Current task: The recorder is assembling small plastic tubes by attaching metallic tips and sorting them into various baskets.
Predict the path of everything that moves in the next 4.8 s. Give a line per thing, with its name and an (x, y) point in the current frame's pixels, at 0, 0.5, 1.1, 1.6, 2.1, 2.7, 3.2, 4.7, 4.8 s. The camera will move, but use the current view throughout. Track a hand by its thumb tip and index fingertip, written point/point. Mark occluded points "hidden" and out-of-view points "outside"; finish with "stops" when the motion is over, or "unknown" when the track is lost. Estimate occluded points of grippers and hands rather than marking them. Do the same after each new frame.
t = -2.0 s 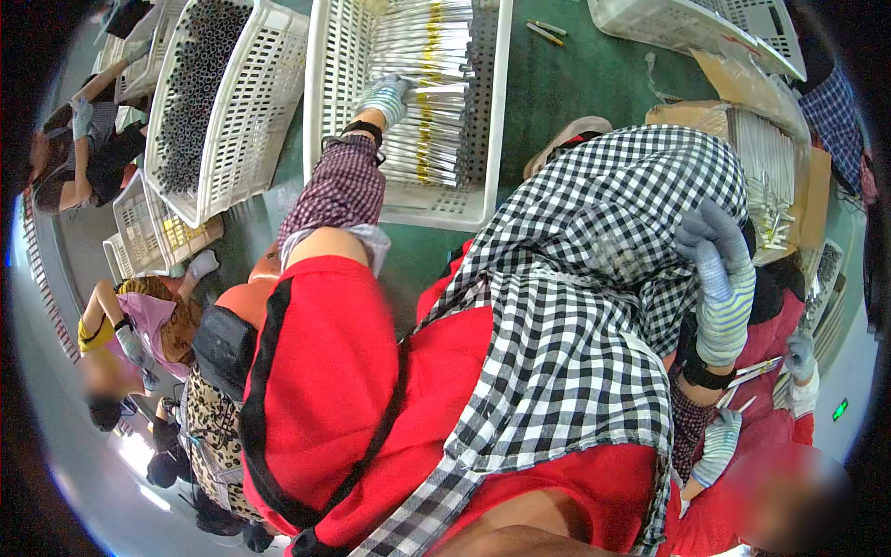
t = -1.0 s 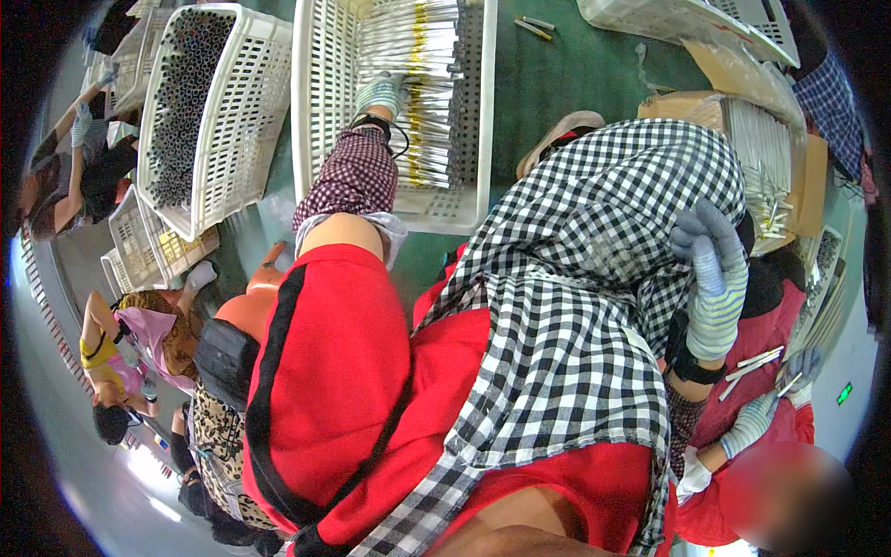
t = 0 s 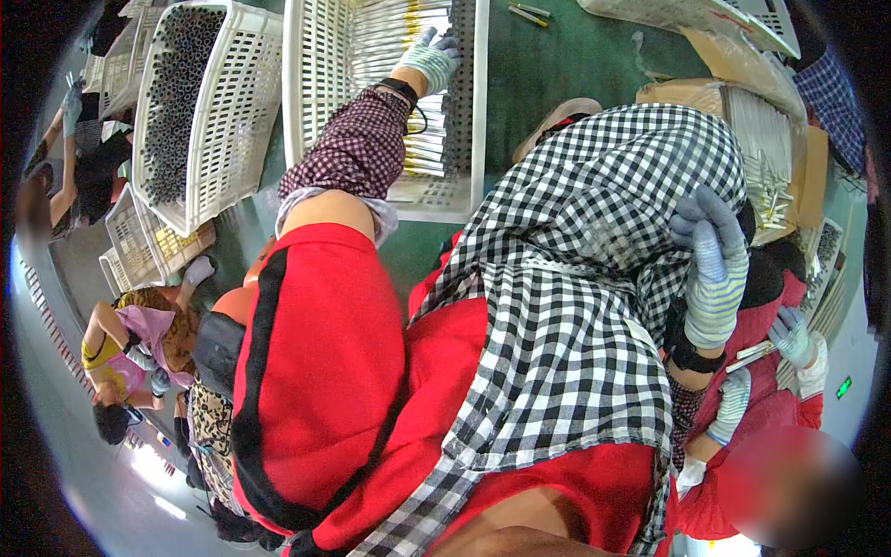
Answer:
white plastic tube: hidden hidden hidden hidden hidden hidden hidden (807, 153) (810, 185)
gold and silver metal tip: hidden hidden hidden hidden hidden hidden hidden (815, 182) (818, 211)
left hand: (445, 72)/(456, 60) (436, 130)/(454, 107) (438, 112)/(443, 77) (450, 115)/(460, 81) (451, 55)/(462, 46) outside outside outside (785, 95)/(827, 86)
right hand: (702, 225)/(700, 195) (702, 221)/(700, 189) (702, 222)/(701, 193) (700, 221)/(698, 191) (691, 224)/(688, 195) (705, 218)/(690, 196) (737, 233)/(728, 201) (812, 215)/(809, 190) (813, 246)/(807, 212)

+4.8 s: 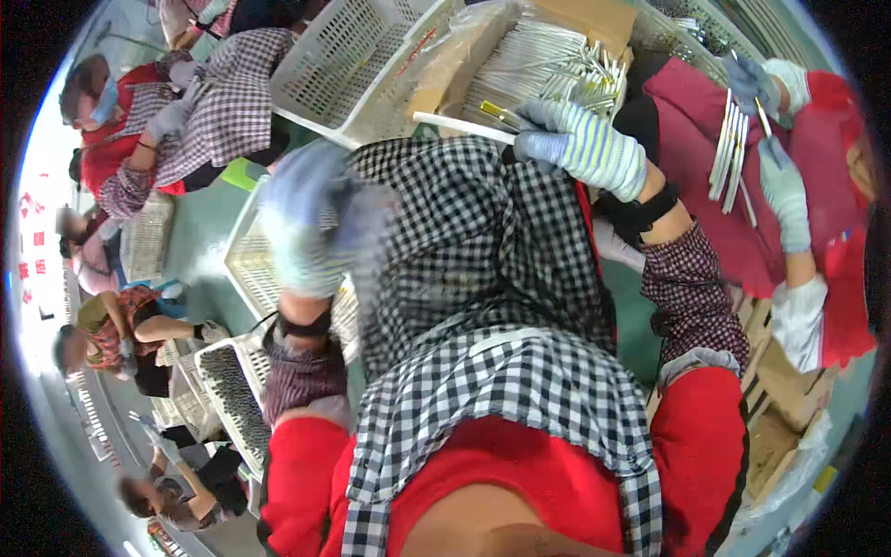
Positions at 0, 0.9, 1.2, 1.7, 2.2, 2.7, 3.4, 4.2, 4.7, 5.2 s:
white plastic tube: (466, 128) (460, 200) (467, 226) (526, 170) (635, 116) (614, 136) (546, 61) (565, 52) (605, 53) (490, 234)
gold and silver metal tip: (501, 114) (522, 191) (517, 221) (556, 184) (638, 166) (620, 187) (551, 108) (561, 85) hidden hidden
white plastic tube: hidden hidden hidden hidden hidden hidden hidden (526, 100) (482, 71) (453, 171)
gold and silver metal tip: hidden hidden hidden hidden hidden hidden hidden hidden (569, 66) (493, 167)
white plastic tube: hidden hidden hidden hidden hidden hidden hidden (533, 51) (459, 52) (425, 169)
left hand: (348, 195)/(328, 158) (441, 221)/(444, 200) (451, 237)/(450, 232) (476, 166)/(502, 136) (492, 150)/(520, 134) (494, 146)/(498, 148) (543, 75)/(537, 68) (537, 68)/(534, 63) (489, 61)/(504, 63) (441, 184)/(443, 170)
right hand: (523, 141)/(513, 119) (537, 209)/(532, 174) (542, 228)/(530, 203) (558, 200)/(558, 185) (616, 167)/(616, 171) (601, 187)/(600, 191) (537, 100)/(537, 94) (545, 81)/(548, 80) (554, 96)/(551, 83) (525, 180)/(507, 147)

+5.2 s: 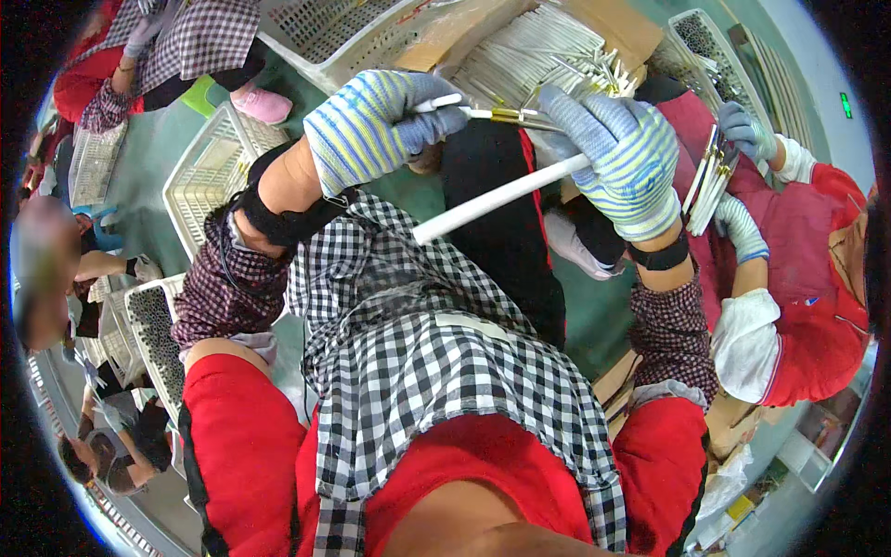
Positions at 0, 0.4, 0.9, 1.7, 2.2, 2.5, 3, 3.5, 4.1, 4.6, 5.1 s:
white plastic tube: (501, 198) (526, 155) (631, 142) (685, 161) (623, 217) (639, 213) (605, 205) (544, 248) (535, 181) (676, 103) (492, 167)
white plastic tube: (471, 113) (575, 150) (652, 190) (676, 185) (618, 243) (635, 243) (645, 248) (592, 280) (601, 222) (695, 181) (512, 176)
gold and silver metal tip: (523, 118) (511, 172) (606, 278) (596, 184) hidden hidden hidden hidden hidden hidden (455, 315)
white plastic tube: (436, 103) (392, 159) (456, 49) (638, 105) (585, 213) (601, 202) (615, 183) (575, 189) (541, 192) (530, 121) (525, 103)
gold and silver metal tip: hidden hidden hidden hidden hidden hidden (571, 139) (505, 166) (478, 156) (456, 148) (433, 322)
left hand: (454, 124)/(456, 110) (450, 173)/(479, 140) (490, 77)/(519, 68) (650, 114)/(659, 121) (506, 157)/(506, 157) (517, 148)/(516, 143) (545, 143)/(566, 130) (482, 170)/(500, 154) (465, 191)/(493, 167) (486, 171)/(496, 155) (473, 251)/(490, 229)
right hand: (557, 143)/(550, 98) (537, 198)/(527, 174) (605, 209)/(594, 207) (625, 156)/(614, 137) (589, 238)/(586, 227) (604, 229)/(601, 220) (636, 221)/(650, 193) (624, 222)/(625, 187) (593, 221)/(589, 194) (592, 171)/(583, 136) (460, 176)/(477, 107)

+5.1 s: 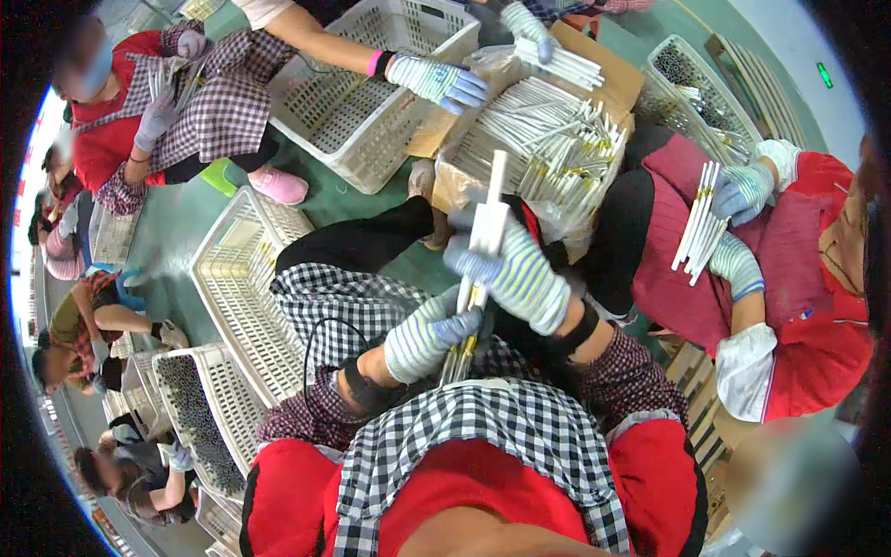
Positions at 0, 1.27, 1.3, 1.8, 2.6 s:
left hand: (471, 306)/(484, 292) (340, 351)/(330, 350) (337, 352)/(327, 351) (264, 321)/(260, 318) (373, 284)/(358, 250)
right hand: (454, 253)/(461, 200) (541, 230)/(537, 217) (543, 232)/(538, 218) (565, 256)/(560, 247) (571, 297)/(569, 278)

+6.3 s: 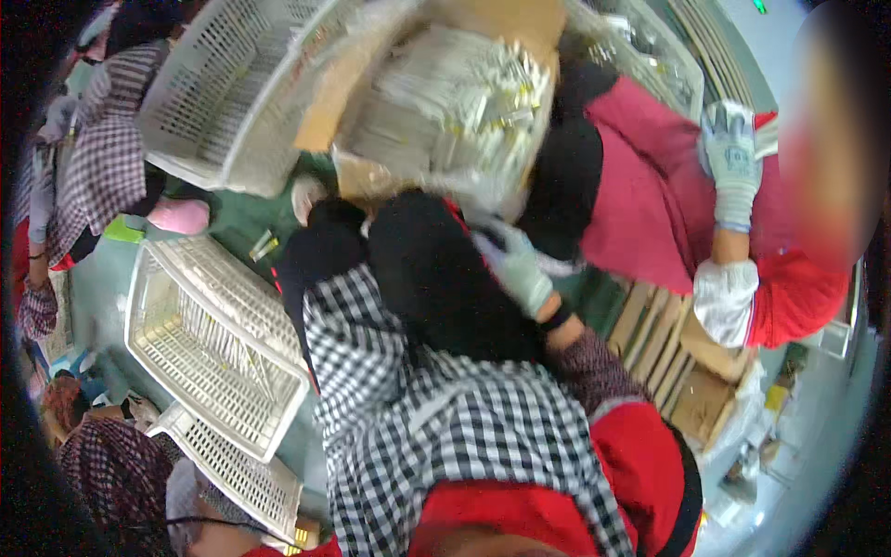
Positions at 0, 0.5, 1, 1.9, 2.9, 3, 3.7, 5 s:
white plastic tube: hidden hidden hidden hidden (358, 220) (357, 224) (328, 269) (328, 283)
gold and silver metal tip: hidden hidden hidden hidden (522, 163) (521, 165) (413, 232) (388, 256)
white plastic tube: hidden hidden hidden hidden (318, 203) (317, 207) (304, 248) (310, 260)
right hand: (473, 240)/(468, 223) (471, 249)/(465, 233) (492, 212)/(484, 198) (386, 165)/(389, 161) (517, 139)/(492, 129) (516, 147)/(492, 131) (422, 237)/(403, 203) (416, 267)/(397, 235)

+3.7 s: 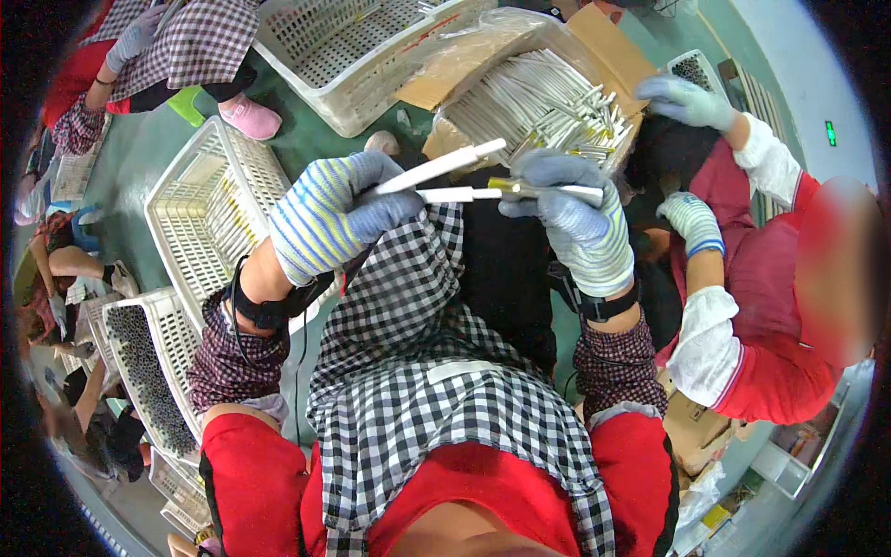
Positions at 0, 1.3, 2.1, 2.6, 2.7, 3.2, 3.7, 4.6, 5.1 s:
white plastic tube: (448, 195) (432, 211) (503, 93) (555, 116) (540, 115) (602, 96) (669, 149) (542, 343) (583, 235)
gold and silver metal tip: (543, 191) (499, 208) (556, 172) (574, 154) (577, 151) (592, 137) hidden hidden hidden
white plastic tube: (434, 167) (426, 183) (483, 172) (500, 208) (503, 213) (500, 120) (579, 171) (512, 241) (540, 278)
gold and silver metal tip: hidden hidden hidden (605, 164) (603, 164) (530, 139) (624, 176) (581, 255) (560, 286)
left hand: (411, 205)/(405, 197) (405, 219)/(395, 216) (442, 158)/(470, 125) (462, 208)/(480, 178) (462, 212)/(480, 181) (488, 151)/(489, 132) (560, 208)/(567, 170) (476, 254)/(479, 232) (495, 270)/(528, 257)
right hand: (552, 196)/(541, 166) (518, 227)/(514, 193) (541, 191)/(547, 180) (546, 146)/(556, 153) (539, 147)/(553, 151) (561, 124)/(567, 114) (615, 199)/(601, 173) (600, 262)/(605, 242) (569, 301)/(557, 281)

